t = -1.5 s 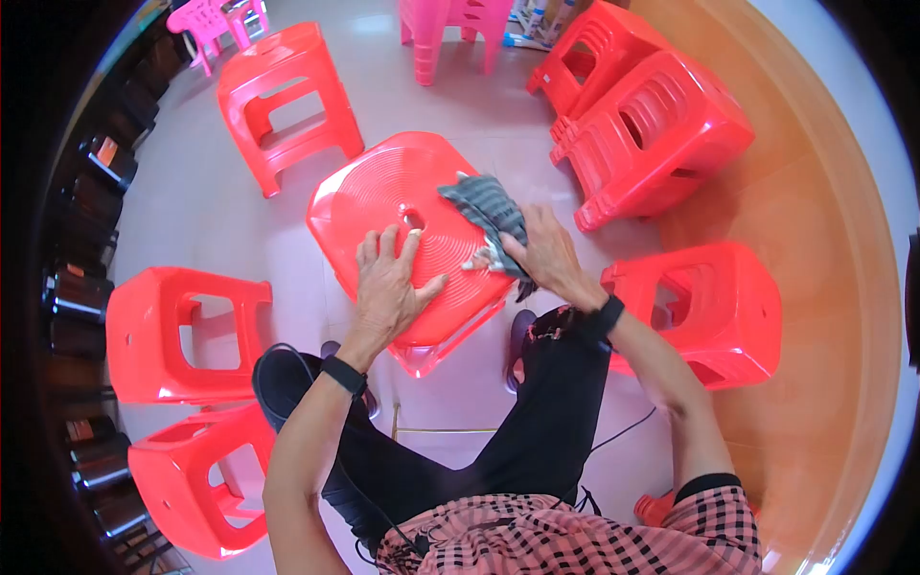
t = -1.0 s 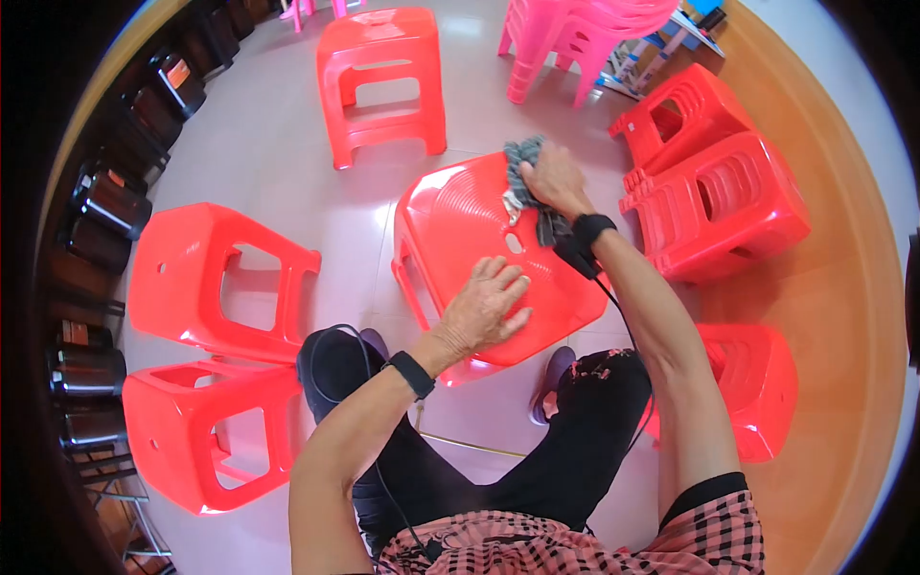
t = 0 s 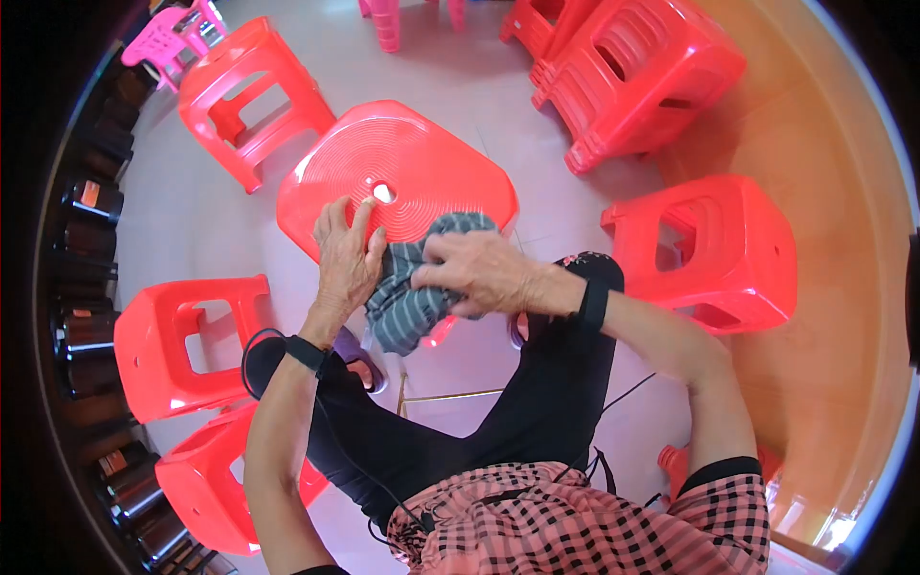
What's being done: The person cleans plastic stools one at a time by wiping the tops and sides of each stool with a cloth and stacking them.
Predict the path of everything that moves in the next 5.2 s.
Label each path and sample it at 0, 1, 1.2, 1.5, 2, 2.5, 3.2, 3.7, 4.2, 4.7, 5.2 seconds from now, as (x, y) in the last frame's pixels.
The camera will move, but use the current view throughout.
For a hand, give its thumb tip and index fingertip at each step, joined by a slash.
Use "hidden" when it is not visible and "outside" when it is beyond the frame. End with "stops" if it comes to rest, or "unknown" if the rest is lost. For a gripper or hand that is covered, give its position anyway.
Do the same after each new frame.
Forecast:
red plastic stool: (395, 208) (400, 217) (391, 213) (383, 211) (409, 203) (419, 217) (362, 233) (369, 206) (385, 192) (351, 210) (333, 225)
grey striped cloth: (417, 285) (420, 218) (425, 138) (335, 138) (428, 281) (511, 205) (420, 212) (446, 261) (465, 257) (448, 240) (438, 226)
left hand: (382, 228)/(370, 195) (372, 217)/(360, 188) (378, 221)/(364, 188) (366, 221)/(357, 189) (406, 187)/(402, 162) (447, 210)/(442, 166) (383, 249)/(371, 205) (374, 248)/(362, 205) (380, 250)/(360, 208) (376, 241)/(365, 197) (380, 238)/(365, 197)
right hand: (455, 302)/(426, 281) (444, 225)/(447, 191) (437, 131)/(450, 108) (318, 152)/(328, 127) (463, 306)/(444, 275) (522, 182)/(523, 180) (430, 211)/(442, 201) (451, 241)/(459, 241) (464, 266)/(474, 257) (440, 221)/(439, 219) (435, 231)/(450, 213)

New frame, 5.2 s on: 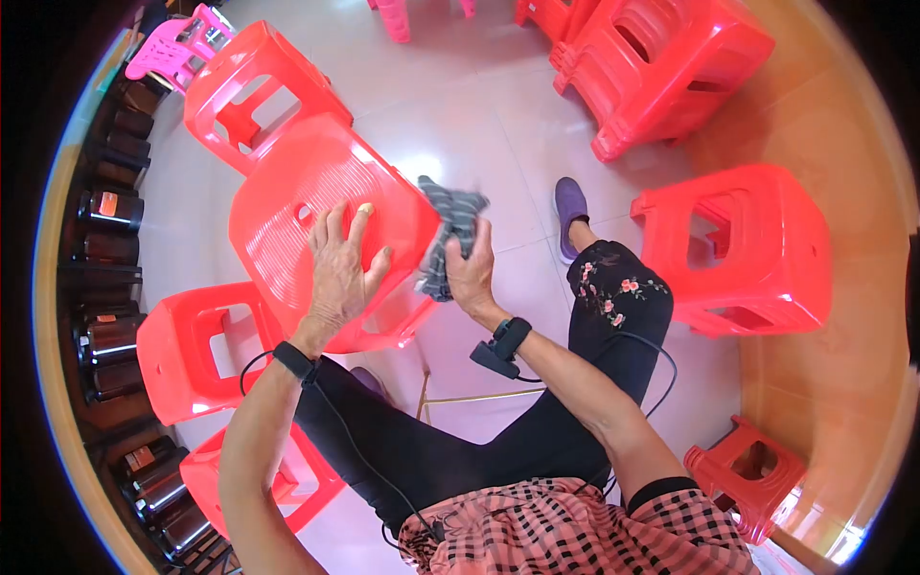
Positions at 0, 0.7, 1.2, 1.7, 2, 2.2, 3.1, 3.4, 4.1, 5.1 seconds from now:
red plastic stool: (333, 237) (352, 226) (349, 224) (359, 199) (361, 195) (365, 190) (397, 183) (388, 199) (406, 185) (374, 194)
grey striped cloth: (450, 230) (423, 316) (465, 267) (416, 247) (415, 301) (404, 314) (497, 209) (490, 250) (481, 210) (460, 206)
left hand: (385, 248)/(365, 205) (384, 250)/(370, 203) (395, 228)/(372, 184) (408, 182)/(384, 147) (412, 176)/(387, 142) (414, 171)/(389, 138) (403, 211)/(372, 168) (383, 236)/(351, 198) (391, 233)/(359, 196) (406, 187)/(367, 162)
right hand: (446, 235)/(462, 215) (418, 310)/(434, 310) (471, 247)/(482, 252) (394, 278)/(406, 245) (410, 301)/(412, 275) (395, 285)/(392, 263) (520, 184)/(509, 205) (493, 221)/(493, 233) (477, 202)/(469, 202) (473, 177)/(458, 185)

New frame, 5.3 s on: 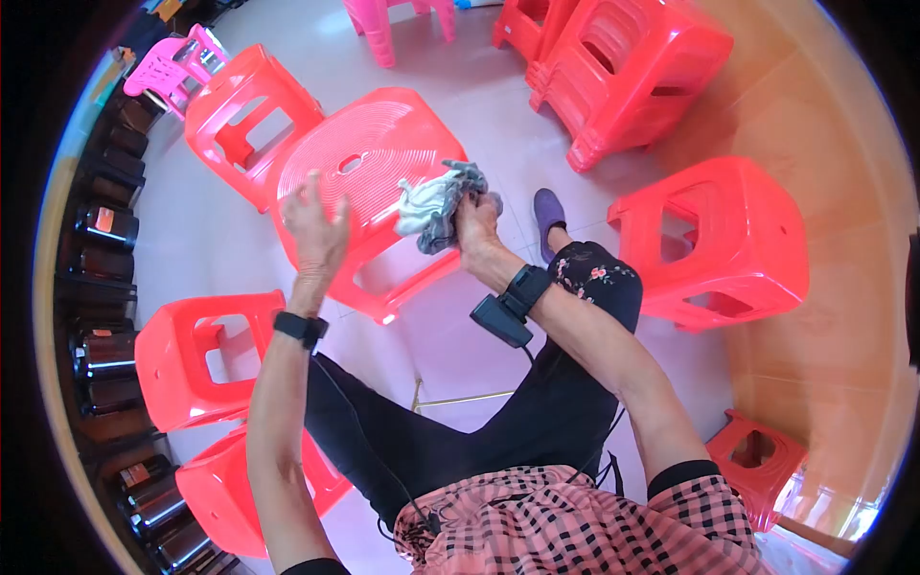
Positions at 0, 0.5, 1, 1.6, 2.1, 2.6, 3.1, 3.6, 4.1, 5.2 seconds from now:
red plastic stool: (374, 198) (383, 189) (404, 189) (414, 178) (386, 202) (339, 247) (345, 239) (359, 221) (366, 210) (333, 231)
grey striped cloth: (440, 204) (453, 185) (436, 299) (467, 270) (472, 232) (389, 193) (390, 220) (438, 240) (455, 248) (395, 252)
left hand: (344, 194)/(314, 168) (313, 216)/(334, 213) (359, 250)/(384, 253) (301, 186)/(300, 190) (305, 252)/(314, 248) (347, 251)/(342, 214) (342, 249)/(336, 216) (338, 248)/(339, 219) (338, 252)/(338, 221) (355, 221)/(349, 190)
right hand: (453, 185)/(454, 186) (450, 173)/(468, 172) (425, 290)/(447, 268) (464, 259)/(483, 240) (471, 217)/(490, 198) (373, 229)/(383, 198) (385, 225)/(402, 203) (440, 222)/(437, 218) (458, 238)/(459, 246) (402, 229)/(403, 225)

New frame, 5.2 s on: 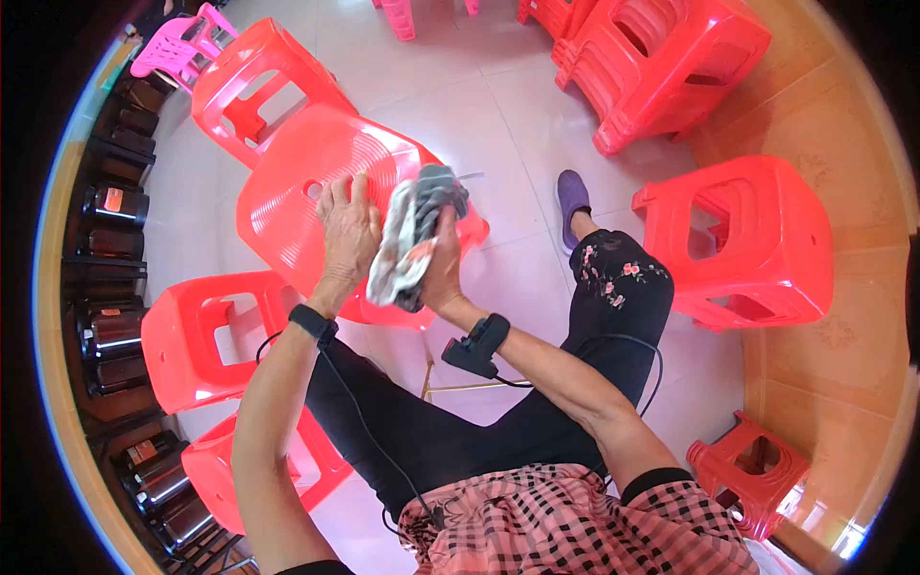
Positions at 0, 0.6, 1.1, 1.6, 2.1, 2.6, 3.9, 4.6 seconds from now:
red plastic stool: (345, 213) (366, 204) (364, 202) (372, 201) (366, 199) (359, 198) (355, 218) (427, 247)
grey striped cloth: (413, 237) (426, 302) (473, 233) (435, 317) (496, 219) (435, 314) (388, 174) (431, 182)
right hand: (421, 213)/(422, 208) (420, 298)/(420, 289) (483, 222)/(492, 215) (448, 295)/(455, 299) (480, 231)/(491, 219) (426, 299)/(433, 295) (379, 189)/(409, 168) (423, 171)/(430, 138)

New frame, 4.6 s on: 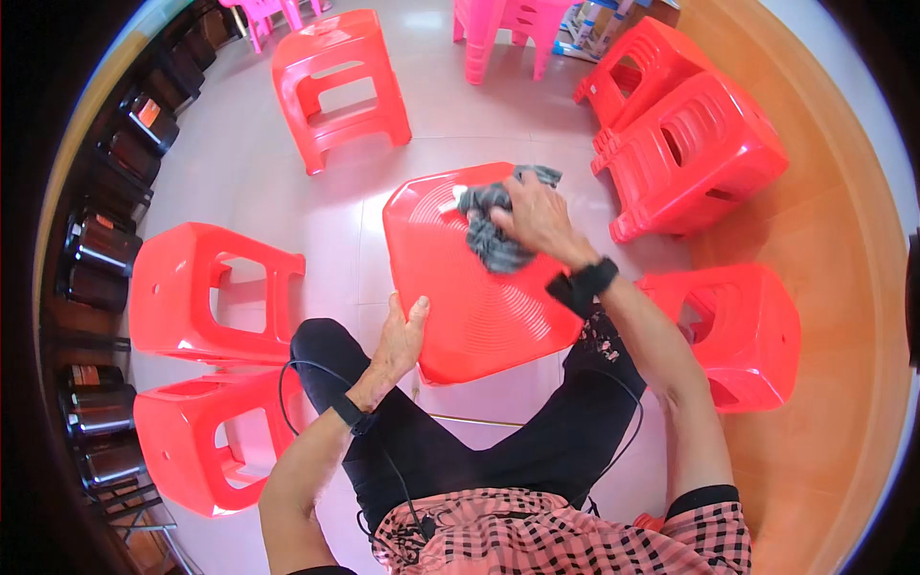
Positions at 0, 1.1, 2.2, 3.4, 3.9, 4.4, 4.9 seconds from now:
red plastic stool: (477, 276) (481, 271) (490, 274) (485, 276) (506, 274) (490, 255) (399, 207)
grey striped cloth: (499, 223) (518, 191) (511, 177) (469, 193) (587, 272) (578, 258) (522, 293)
left hand: (423, 294)/(412, 286) (416, 292)/(406, 283) (418, 287)/(418, 286) (398, 291)/(424, 298) (458, 308)/(445, 300) (448, 267)/(441, 269) (335, 193)/(345, 197)
right hand: (497, 211)/(509, 186) (531, 170)/(544, 165) (523, 175)/(528, 162) (492, 183)/(498, 164) (604, 283)/(608, 272) (595, 268)/(596, 259) (537, 288)/(537, 280)

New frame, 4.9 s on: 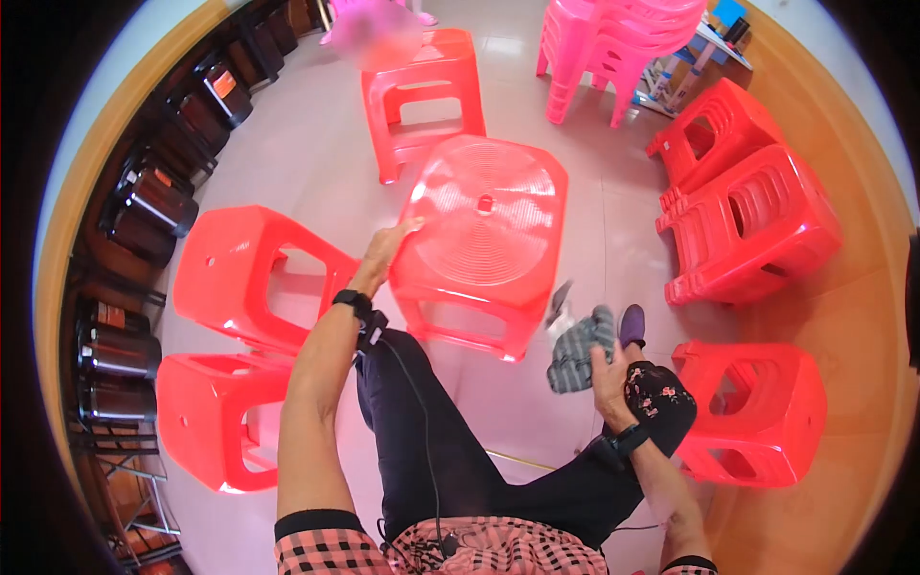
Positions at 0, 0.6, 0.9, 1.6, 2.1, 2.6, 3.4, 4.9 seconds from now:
red plastic stool: (477, 241) (388, 206) (375, 210) (324, 222) (337, 218) stops
grey striped cloth: (579, 345) (552, 375) (550, 372) (541, 366) (541, 361) (539, 380) (562, 298) (576, 276)
left hand: (417, 214)/(424, 220) (323, 196)/(330, 202) (305, 200)/(312, 202) (269, 226)/(261, 237) (374, 165)/(360, 141) (371, 163)/(343, 143) (355, 173)/(340, 152) (377, 358)/(375, 369)
right hand: (594, 343)/(595, 335) (562, 362)/(559, 361) (561, 358)/(558, 356) (551, 352)/(548, 351) (551, 349)/(547, 347) (551, 366)/(546, 363) (572, 282)/(565, 281) (590, 259)/(584, 261)

